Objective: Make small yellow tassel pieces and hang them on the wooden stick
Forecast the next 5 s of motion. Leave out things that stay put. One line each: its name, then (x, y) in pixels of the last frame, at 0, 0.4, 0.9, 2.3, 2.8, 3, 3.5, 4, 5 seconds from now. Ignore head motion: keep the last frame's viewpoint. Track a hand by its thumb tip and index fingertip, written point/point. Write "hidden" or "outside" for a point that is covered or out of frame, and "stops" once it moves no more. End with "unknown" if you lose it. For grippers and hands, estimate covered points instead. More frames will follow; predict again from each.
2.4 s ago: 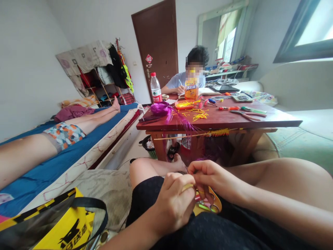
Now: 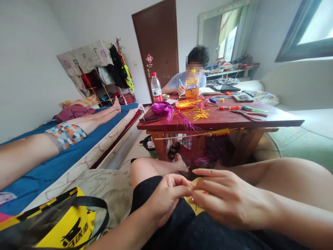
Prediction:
small yellow cord piece: (194, 186) (192, 186) (194, 193) (193, 185) (190, 185) (192, 188) (194, 195) (193, 195) (195, 189)
left hand: (198, 193)/(194, 196) (193, 194)/(199, 198) (197, 199)/(194, 200) (192, 191)/(199, 192) (190, 194)/(197, 193) (189, 190)/(193, 190) (192, 196)/(195, 197) (190, 195)/(192, 199) (196, 189)/(191, 194)
right hand: (202, 197)/(193, 200) (191, 182)/(194, 190) (205, 204)/(193, 208) (199, 187)/(198, 192) (194, 188)/(191, 195) (195, 190)/(196, 199) (193, 199)/(201, 206) (195, 196)/(197, 206) (198, 190)/(194, 200)

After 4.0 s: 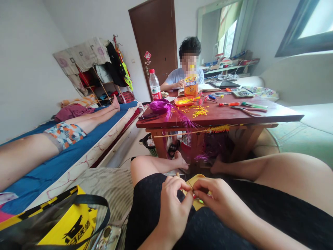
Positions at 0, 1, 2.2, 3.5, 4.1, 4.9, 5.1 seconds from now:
small yellow cord piece: (192, 190) (194, 185) (192, 181) (190, 184) (192, 187) (193, 185) (192, 184)
left hand: (190, 191)/(192, 195) (196, 184)/(190, 190) (190, 183)/(192, 186) (192, 187)/(191, 192) (194, 190)/(194, 195) (192, 187)/(194, 192) (188, 184)/(190, 188)
right hand: (194, 191)/(197, 201) (198, 186)/(193, 196) (196, 183)/(192, 190) (196, 183)/(191, 188) (198, 185)/(192, 190) stops

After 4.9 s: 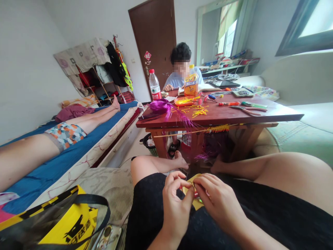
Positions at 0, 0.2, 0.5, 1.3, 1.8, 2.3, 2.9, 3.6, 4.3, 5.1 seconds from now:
small yellow cord piece: (193, 185) (192, 183) (192, 183) (192, 185) (193, 186) (192, 187) (192, 188) (191, 191) (194, 193) (193, 192)
left hand: (192, 187)/(193, 191) (188, 184)/(190, 187) (190, 183)/(191, 185) (193, 187)/(194, 192) (195, 189)/(194, 193) (194, 188)/(191, 190) (196, 188)/(192, 189) (190, 185)/(191, 199) stops
right hand: (198, 182)/(195, 189) (198, 182)/(193, 190) (196, 186)/(191, 194) (198, 185)/(191, 190) (199, 186)/(192, 191) (198, 188)/(193, 195) (198, 190)/(194, 198) (196, 192)/(192, 198) (197, 192)/(195, 200) (194, 192)/(194, 201)

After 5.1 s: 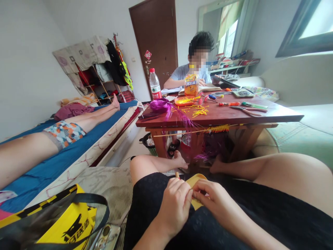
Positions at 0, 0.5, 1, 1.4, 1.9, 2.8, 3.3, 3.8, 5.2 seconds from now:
small yellow cord piece: (193, 192) (192, 191) (190, 193) (191, 197) (199, 182) (196, 195) (195, 195) (197, 198) (195, 195)
left hand: (190, 189)/(192, 201) (189, 187)/(189, 199) (195, 197)/(198, 207) (199, 213)/(201, 226) unknown
right hand: (193, 192)/(193, 201) (191, 191)/(196, 201) (190, 191)/(193, 202) (192, 199)/(192, 203) (207, 188)/(197, 185) (198, 201)/(199, 213) (202, 199)/(196, 203) (199, 198)/(199, 207) (195, 201)/(198, 206)

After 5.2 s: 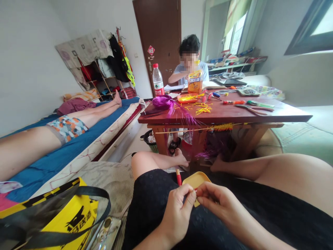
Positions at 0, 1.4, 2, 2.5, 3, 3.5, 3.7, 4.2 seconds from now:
small yellow cord piece: (196, 191) (202, 193) (187, 184) (191, 189) (201, 194) (198, 195) (196, 189) (195, 187)
green-handled needle tool: hidden hidden hidden (222, 180) (217, 201) (220, 195) (214, 198) (208, 199)
left hand: (197, 190)/(196, 205) (206, 194)/(203, 208) (189, 181)/(188, 191) (193, 184)/(193, 196) (205, 193)/(209, 200) (198, 197)/(200, 204) (194, 190)/(197, 197) (194, 191)/(196, 198)
right hand: (196, 197)/(198, 202) (203, 192)/(211, 195) unknown

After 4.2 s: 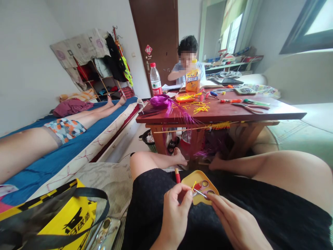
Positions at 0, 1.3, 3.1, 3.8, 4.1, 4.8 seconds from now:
green-handled needle tool: (207, 197) (243, 179) (214, 231) outside (255, 230) outside
wooden spool of red thread: (177, 176) (178, 174) (210, 205) (213, 230) (216, 215) outside
left hand: (192, 190)/(195, 197) (177, 174)/(176, 172) (213, 212)/(208, 214) (205, 217)/(203, 222) (196, 204)/(200, 203) outside
right hand: (216, 207)/(203, 198) (239, 171)/(234, 174) (213, 222)/(216, 237) outside (230, 240)/outside (215, 233)/(225, 244)

